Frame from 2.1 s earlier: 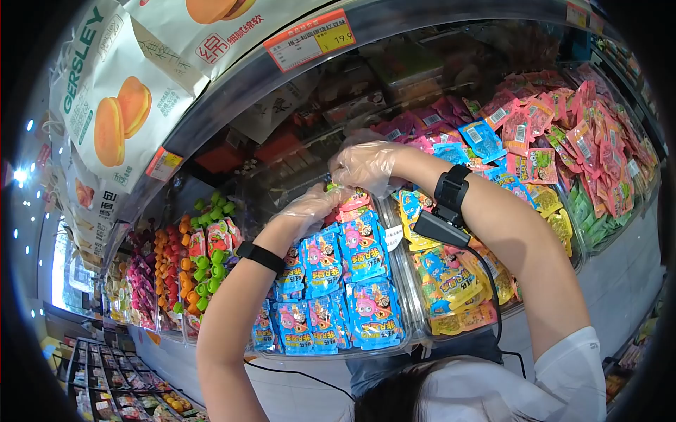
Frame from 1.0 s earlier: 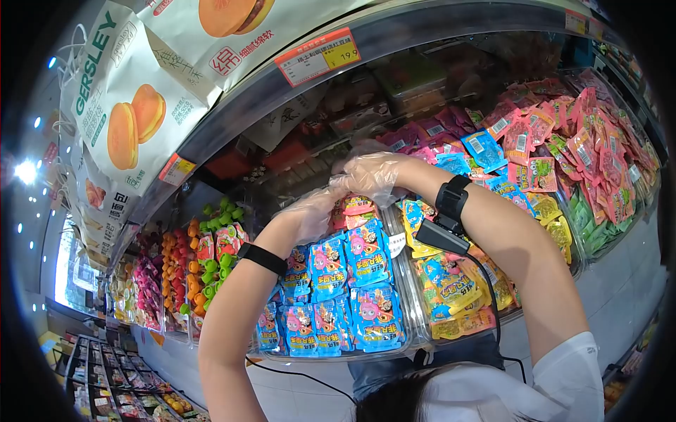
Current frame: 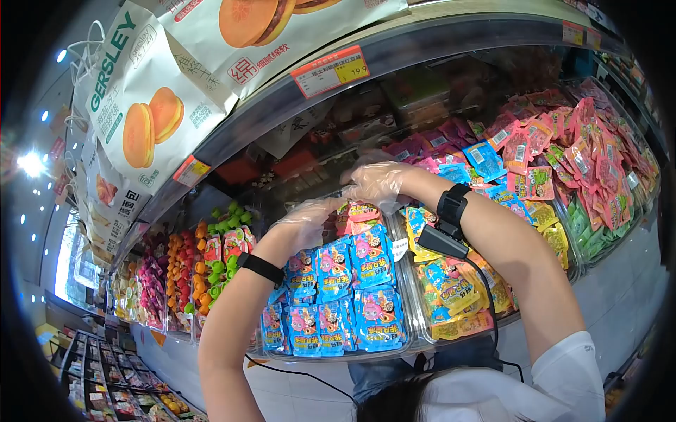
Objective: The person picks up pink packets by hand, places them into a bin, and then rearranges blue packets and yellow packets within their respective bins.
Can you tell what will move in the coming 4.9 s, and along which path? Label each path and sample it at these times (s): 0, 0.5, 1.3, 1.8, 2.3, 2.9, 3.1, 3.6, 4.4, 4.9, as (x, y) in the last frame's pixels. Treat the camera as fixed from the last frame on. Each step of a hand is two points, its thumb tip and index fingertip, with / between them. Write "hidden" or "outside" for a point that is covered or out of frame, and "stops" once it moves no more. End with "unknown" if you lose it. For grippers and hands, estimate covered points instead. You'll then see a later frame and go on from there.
left hand: (347, 202)/(350, 208) (248, 258)/(245, 242) (242, 318)/(259, 303) (322, 182)/(317, 221) (345, 243)/(362, 208) (332, 225)/(337, 232) (339, 229)/(339, 233) (342, 221)/(344, 227) (344, 223)/(343, 225) (334, 229)/(341, 226)
right hand: (348, 204)/(346, 188) (343, 193)/(347, 179) (352, 187)/(348, 172) (355, 209)/(361, 189) (374, 211)/(369, 202) (355, 213)/(361, 192) (356, 211)/(358, 185) (354, 210)/(353, 187) (357, 211)/(356, 183) (358, 211)/(356, 190)

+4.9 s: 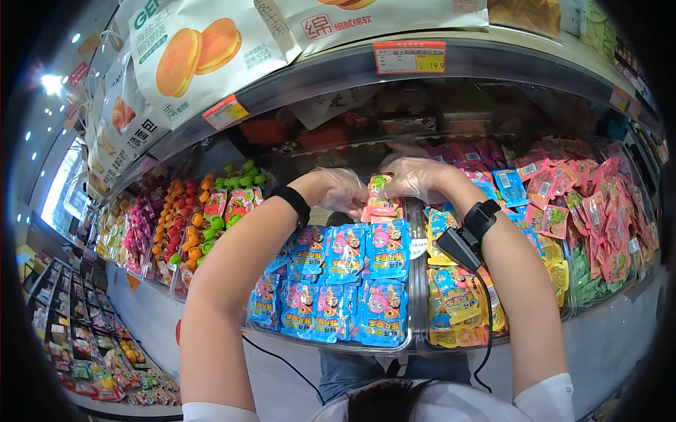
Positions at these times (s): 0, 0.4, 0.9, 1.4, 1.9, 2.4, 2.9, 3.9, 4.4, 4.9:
bunch of pink snack packets: (379, 197) (383, 198) (382, 200) (380, 201) (380, 202) (363, 205) (351, 208) (373, 202) (380, 201) (381, 203)
left hand: (351, 213)/(358, 212) (368, 199)/(360, 209) (369, 201)/(369, 209) (362, 204)/(356, 209) (364, 199)/(360, 211) (357, 204)/(346, 210) (334, 224)/(359, 212) (365, 211)/(365, 215) (351, 217)/(361, 207) (389, 195)/(391, 205)
right hand: (383, 201)/(383, 181) (390, 194)/(394, 192) (397, 198)/(395, 195) (387, 203)/(385, 181) (390, 197)/(394, 191) (391, 199)/(387, 184) (383, 202)/(385, 181) (391, 198)/(391, 185) (394, 198)/(395, 188) (393, 197)/(386, 179)

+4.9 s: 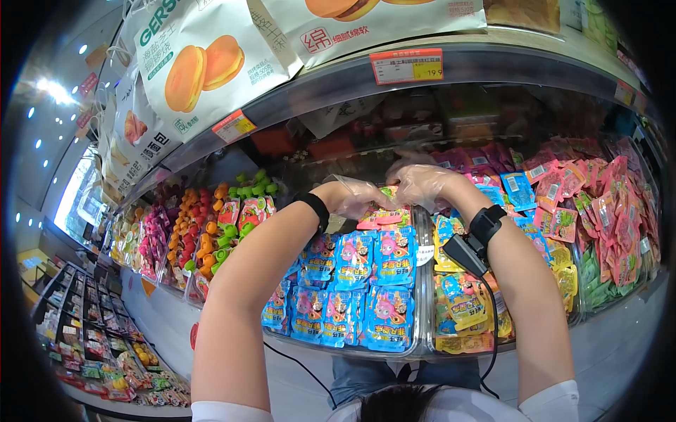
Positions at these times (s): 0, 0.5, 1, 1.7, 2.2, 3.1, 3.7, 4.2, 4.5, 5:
left hand: (397, 202)/(400, 212) (400, 208)/(402, 212) (405, 207)/(407, 211) (407, 206)/(407, 212) (401, 206)/(400, 210) (401, 205)/(398, 207) (409, 210)/(401, 212) (405, 208)/(397, 210) (403, 209)/(391, 204) (398, 196)/(394, 202)
right hand: (400, 204)/(395, 186) (405, 202)/(390, 188) (415, 199)/(386, 186) (402, 196)/(389, 190) (395, 193)/(385, 188) (393, 192)/(385, 186) (412, 200)/(389, 187) (410, 200)/(388, 187) (413, 200)/(389, 186) (392, 140)/(388, 136)

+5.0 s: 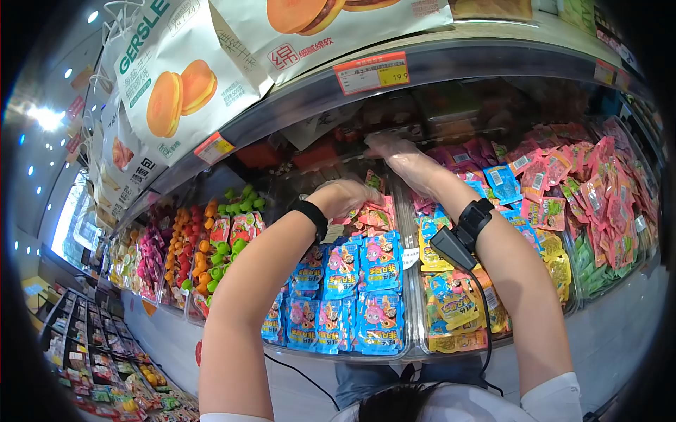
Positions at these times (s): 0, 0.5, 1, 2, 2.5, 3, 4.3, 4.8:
bunch of pink snack packets: (373, 207) (350, 173) (349, 183) (352, 205) stops
left hand: (382, 201)/(379, 207) (356, 158)/(362, 164) (317, 148)/(321, 164) (276, 292)/(276, 263) (277, 301)/(280, 283) (285, 306)/(287, 284) (373, 378)/(349, 359) (377, 370)/(353, 348)
right hand: (369, 146)/(367, 143) (361, 138)/(362, 142) (323, 172)/(329, 175) (339, 265)/(311, 258) (342, 274)/(309, 262) (316, 273)/(302, 253) (388, 215)/(393, 193) (396, 219)/(402, 197)

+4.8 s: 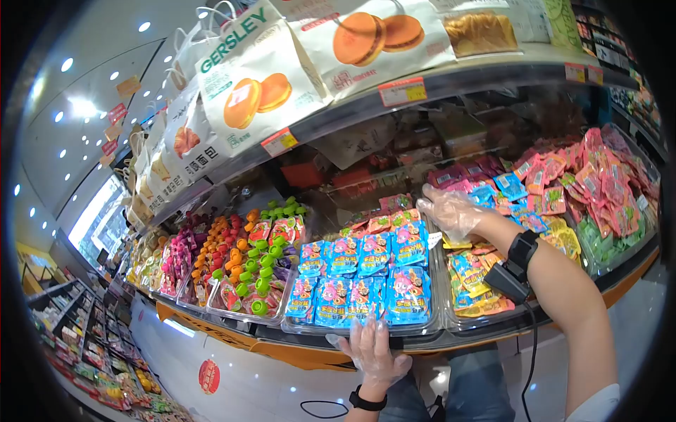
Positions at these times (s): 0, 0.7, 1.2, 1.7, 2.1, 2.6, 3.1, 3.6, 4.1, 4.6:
left hand: (404, 349)/(382, 321) (406, 339)/(381, 322) (404, 338)/(379, 324) (408, 335)/(383, 323) (411, 336)/(384, 324) (408, 335)/(384, 325) stops
right hand: (422, 208)/(426, 197) (424, 220)/(425, 196) (425, 222)/(425, 196) (426, 220)/(425, 196) (431, 222)/(427, 214) unknown

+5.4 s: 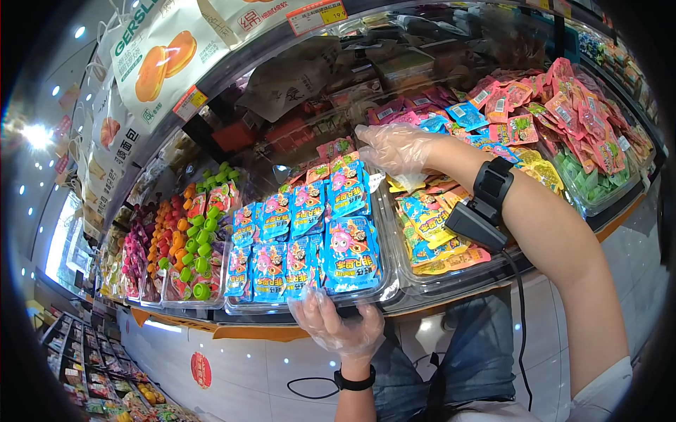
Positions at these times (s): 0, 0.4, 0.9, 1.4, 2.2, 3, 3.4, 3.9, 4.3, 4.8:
right hand: (370, 160)/(372, 155) (364, 166)/(364, 138) (372, 165)/(377, 160) (372, 165)/(376, 159) (363, 162)/(362, 134) (362, 163)/(361, 136) unknown

